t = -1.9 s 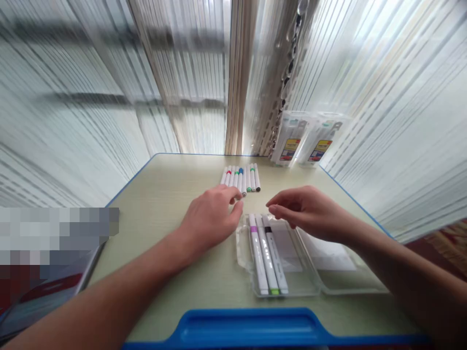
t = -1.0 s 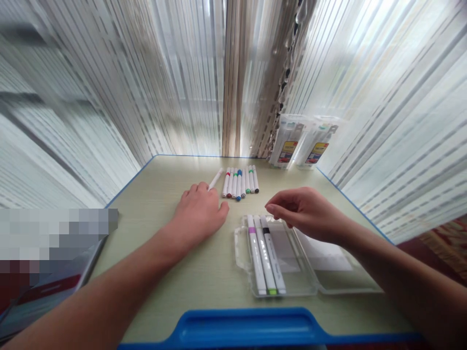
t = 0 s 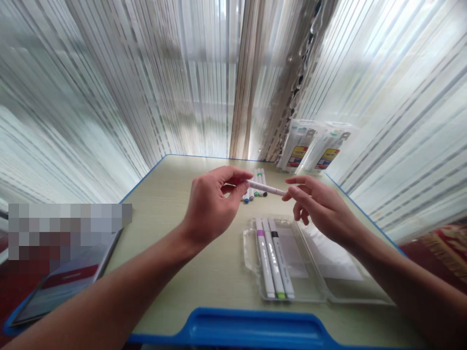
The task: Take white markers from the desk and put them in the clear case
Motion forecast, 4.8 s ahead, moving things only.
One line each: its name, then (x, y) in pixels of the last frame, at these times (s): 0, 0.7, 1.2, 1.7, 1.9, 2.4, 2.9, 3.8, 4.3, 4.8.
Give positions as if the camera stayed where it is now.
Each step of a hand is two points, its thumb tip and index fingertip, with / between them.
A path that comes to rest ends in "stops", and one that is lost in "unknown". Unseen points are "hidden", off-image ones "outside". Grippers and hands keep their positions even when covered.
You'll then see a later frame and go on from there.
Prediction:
white marker with pink end: (261, 187) (272, 195) (277, 211) (259, 192) (256, 193) (266, 186) stops
left hand: (251, 185)/(254, 179) (264, 200)/(263, 196) (283, 231)/(285, 224) (277, 210)/(277, 207) (271, 195)/(270, 201) (250, 178)/(253, 185) (251, 178)/(253, 180) (257, 180)/(253, 185) stops
right hand: (287, 189)/(283, 186) (288, 191)/(285, 193) (290, 195)/(284, 185) (275, 226)/(266, 208) (280, 214)/(276, 209) (293, 189)/(289, 190) (293, 191)/(290, 182) (297, 184)/(296, 201) stops

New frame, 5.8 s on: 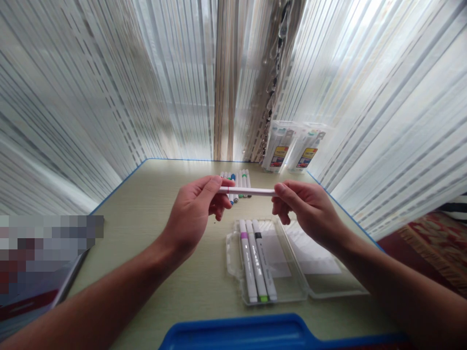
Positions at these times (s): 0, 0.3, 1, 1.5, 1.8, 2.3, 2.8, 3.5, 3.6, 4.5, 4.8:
white marker with pink end: (244, 191) (245, 193) (244, 193) (244, 195) (244, 195) (245, 195) (244, 196) (244, 197) (244, 197) (245, 205) (246, 209)
left hand: (223, 179)/(235, 186) (225, 178)/(236, 187) (228, 179)/(235, 188) (226, 179)/(234, 189) (228, 180)/(235, 190) (229, 180)/(236, 191) (227, 180)/(235, 192) (230, 185)/(237, 195) (233, 186)/(237, 195) (236, 198)/(243, 207) (239, 203)/(245, 210)
right hand: (274, 186)/(275, 207) (273, 188)/(275, 210) (273, 190)/(274, 213) (272, 191)/(273, 215) (272, 190)/(274, 215) (272, 191)/(272, 215) (267, 199)/(271, 217) (267, 198)/(271, 212) (267, 196)/(271, 213) (268, 198)/(272, 218) (266, 200)/(271, 219)

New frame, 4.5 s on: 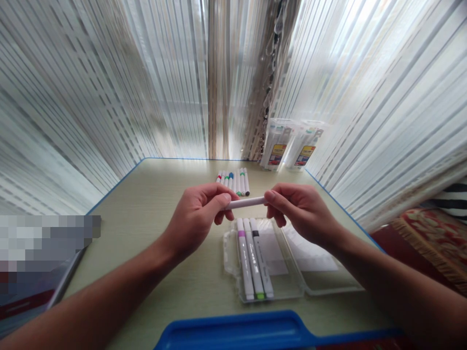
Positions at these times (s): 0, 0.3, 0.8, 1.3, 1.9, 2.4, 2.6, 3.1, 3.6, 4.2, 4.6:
white marker with pink end: (242, 203) (242, 207) (243, 213) (241, 227) (241, 229) (241, 228) (241, 228) (242, 229) (212, 302) stops
left hand: (233, 196)/(239, 205) (235, 201)/(242, 208) (241, 206)/(248, 213) (250, 212)/(253, 225) (250, 213)/(250, 226) (249, 211)/(249, 226) (248, 211)/(248, 226) (248, 212)/(247, 226) (249, 215)/(249, 229) (247, 214)/(245, 227) (252, 331)/(236, 286)
right hand: (264, 196)/(269, 216) (263, 197)/(268, 217) (260, 202)/(267, 219) (255, 217)/(261, 225) (252, 224)/(257, 225) (253, 225)/(256, 225) (252, 223)/(255, 224) (253, 222)/(256, 224) stops

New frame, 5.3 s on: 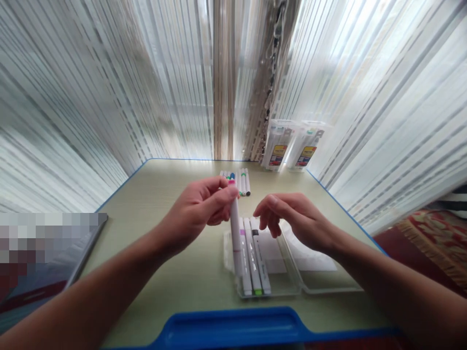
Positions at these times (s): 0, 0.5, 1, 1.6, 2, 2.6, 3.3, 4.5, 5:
white marker with pink end: (234, 216) (232, 191) (237, 196) (255, 212) (262, 219) (249, 186) (247, 187) (252, 216) (248, 205)
left hand: (246, 199)/(240, 212) (215, 184)/(219, 186) (230, 189)/(231, 198) (262, 229)/(262, 226) (243, 195)/(245, 191) (228, 184)/(227, 187) (235, 188)/(232, 185) (258, 225)/(263, 214) (248, 210)/(251, 201)
right hand: (261, 200)/(256, 221) (259, 200)/(256, 212) (260, 195)/(254, 190) (257, 206)/(254, 205) (256, 211)/(254, 223) (274, 181)/(265, 182) (267, 187)/(257, 190) (253, 213)/(248, 210) (255, 211)/(251, 207)

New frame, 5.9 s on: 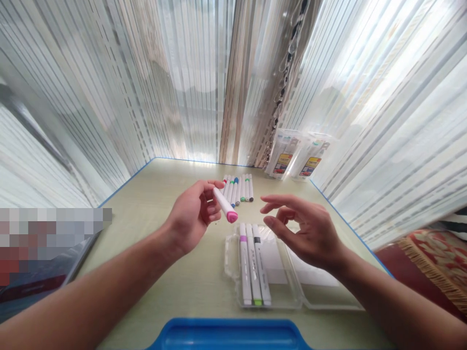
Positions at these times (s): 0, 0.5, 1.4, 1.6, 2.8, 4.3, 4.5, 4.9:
white marker with pink end: (223, 201) (220, 200) (245, 209) (243, 205) (248, 202) (250, 203) (249, 203) (253, 220)
left hand: (216, 189)/(220, 188) (218, 193)/(221, 189) (230, 189)/(233, 194) (229, 187)/(232, 192) (236, 192)/(237, 196) (240, 193)/(236, 197) (240, 193)/(238, 197) (244, 198)/(243, 201)
right hand: (267, 221)/(261, 203) (267, 221)/(260, 209) (266, 226)/(257, 213) (261, 228)/(255, 216) (270, 210)/(264, 202) (271, 206)/(270, 229) (270, 209)/(270, 233) (262, 220)/(267, 237)

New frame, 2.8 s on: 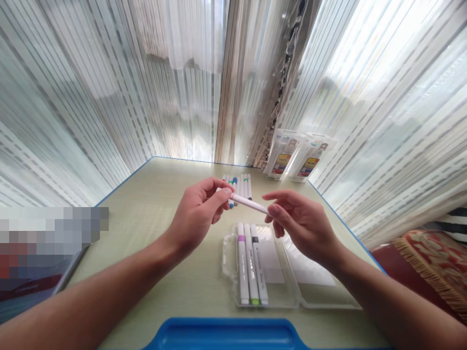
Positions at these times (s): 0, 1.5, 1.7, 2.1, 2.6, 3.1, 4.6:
white marker with pink end: (247, 202) (248, 203) (247, 203) (251, 220) (250, 219) (251, 226) (250, 220)
left hand: (235, 192)/(235, 196) (238, 193)/(235, 196) (239, 193)/(236, 197) (243, 198)/(241, 201) (244, 199)/(241, 202) (251, 208)/(248, 213) (245, 201)/(249, 207)
right hand: (269, 210)/(263, 202) (269, 206)/(269, 229) (268, 209)/(268, 233) (260, 220)/(265, 237) (257, 225)/(256, 232) (255, 231)/(254, 232) (255, 237)/(249, 226)

